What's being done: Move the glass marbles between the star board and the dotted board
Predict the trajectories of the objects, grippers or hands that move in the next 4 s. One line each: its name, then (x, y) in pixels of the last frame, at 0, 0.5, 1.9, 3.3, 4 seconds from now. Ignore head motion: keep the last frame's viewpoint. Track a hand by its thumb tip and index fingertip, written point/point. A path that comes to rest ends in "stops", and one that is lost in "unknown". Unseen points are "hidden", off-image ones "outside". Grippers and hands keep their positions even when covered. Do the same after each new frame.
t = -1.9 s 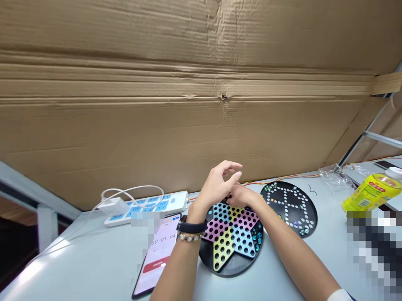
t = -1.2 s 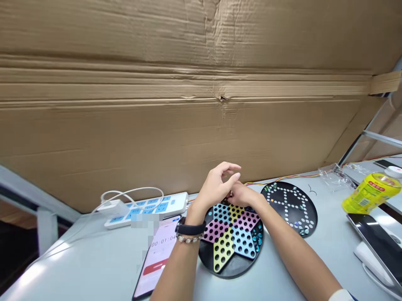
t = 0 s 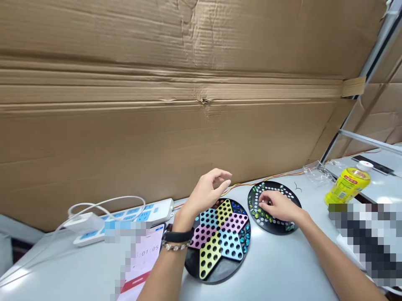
bunch of yellow glass marbles: (263, 215) hidden hidden hidden (275, 194)
left hand: (231, 180)/(232, 178) (231, 181)/(232, 179) (232, 184)/(233, 183) (244, 196)/(247, 194) (249, 206)/(251, 208)
right hand: (262, 204)/(261, 205) (251, 210)/(253, 211) (256, 214)/(258, 214) (261, 192)/(266, 199) (274, 186)/(269, 186)

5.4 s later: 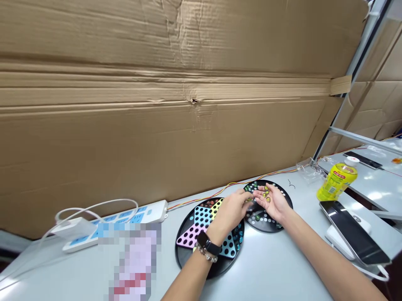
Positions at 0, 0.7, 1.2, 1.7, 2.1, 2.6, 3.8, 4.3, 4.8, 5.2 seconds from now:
bunch of yellow glass marbles: hidden (257, 205) (210, 263) (203, 272) (201, 275) (212, 269) stops
left hand: (251, 202)/(254, 202) (250, 193)/(255, 189) (229, 180)/(231, 179) (225, 180)/(229, 180) (225, 180)/(229, 181) (225, 180)/(229, 181) (239, 202)/(241, 193) (243, 203)/(243, 202) (244, 205)/(246, 205) (245, 202)/(245, 200)

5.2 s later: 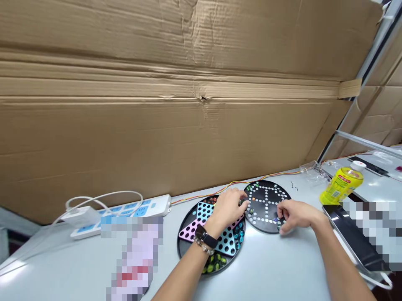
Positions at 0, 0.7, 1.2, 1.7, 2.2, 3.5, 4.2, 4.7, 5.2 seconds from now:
left hand: (248, 201)/(247, 199) (248, 200)/(248, 198) (247, 201)/(248, 198) (248, 203)/(248, 201) (246, 208)/(247, 203) (244, 206)/(247, 202) (243, 204)/(246, 201) (244, 205)/(247, 202) (252, 209)/(254, 199)
right hand: (284, 233)/(282, 219) (280, 235)/(277, 230) (278, 194)/(278, 190) (263, 187)/(269, 196) (280, 185)/(283, 189) (272, 180)/(274, 187) (257, 178)/(260, 187) (252, 184)/(254, 188) (253, 183)/(256, 193)

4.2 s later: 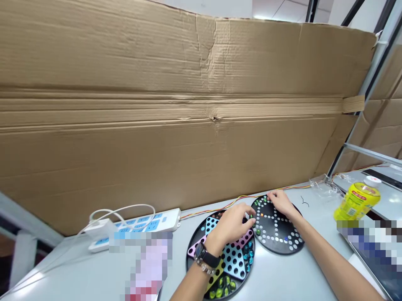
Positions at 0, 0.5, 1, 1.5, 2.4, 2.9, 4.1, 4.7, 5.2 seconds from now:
bunch of clear white marbles: hidden hidden hidden hidden (253, 210) hidden hidden hidden (188, 285)
left hand: (253, 220)/(256, 217) (253, 221)/(256, 218) (261, 226)/(264, 215) (264, 221)/(266, 220) (252, 209)/(260, 206) (213, 183)/(216, 183) (214, 185)/(216, 187) (214, 185)/(217, 187) (217, 186)/(219, 188)
right hand: (266, 191)/(269, 201) (261, 199)/(263, 202) (261, 197)/(265, 208) (259, 201)/(266, 209) (246, 198)/(249, 205) (218, 223)/(221, 225) unknown

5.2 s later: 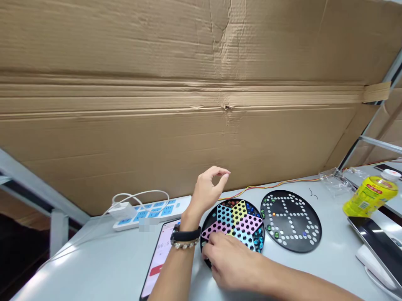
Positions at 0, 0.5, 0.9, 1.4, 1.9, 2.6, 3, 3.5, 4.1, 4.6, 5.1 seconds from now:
bunch of clear white marbles: (207, 260) (214, 249) stops
bunch of green glass marbles: (269, 227) (269, 227) (269, 227) (277, 216) (283, 207) (287, 211) (288, 211) hidden hidden hidden (288, 216)
left hand: (228, 174)/(230, 176) (247, 195)/(250, 193) (250, 198)/(254, 196) (269, 228)/(273, 228) (268, 207)/(271, 202) (267, 218)/(267, 216) (264, 218)/(267, 218) (274, 223)/(273, 222) (282, 209)/(290, 207) (291, 244)/(291, 241) (280, 213)/(282, 212)
right hand: (214, 271)/(208, 266) (270, 215)/(266, 214) (281, 233)/(278, 227) (277, 220)/(276, 219) (280, 195)/(276, 200) (285, 196)/(278, 198) (285, 195)/(278, 198) unknown

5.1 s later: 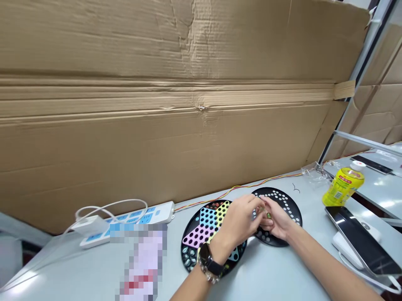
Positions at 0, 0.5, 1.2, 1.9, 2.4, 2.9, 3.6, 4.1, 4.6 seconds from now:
black dotted board: (274, 217) (274, 217) (274, 217) (279, 231) (282, 234) stops
bunch of green glass marbles: (268, 215) hidden hidden hidden (267, 207) (270, 204) (278, 199) (274, 201) hidden
left hand: (262, 212)/(264, 211) (252, 213)/(256, 205) (250, 217)/(255, 204) (255, 215)/(256, 220) (260, 204)/(265, 201) (263, 209)/(266, 210) (262, 224)/(264, 227) (265, 224)/(265, 228) (210, 227)/(210, 232)
right hand: (258, 195)/(261, 207) (261, 197)/(259, 200) (261, 204)/(260, 203) (261, 209)/(265, 216) (260, 199)/(267, 209) (264, 195)/(267, 202) (274, 189)/(275, 194) (269, 192)/(270, 198) (226, 207)/(237, 212)

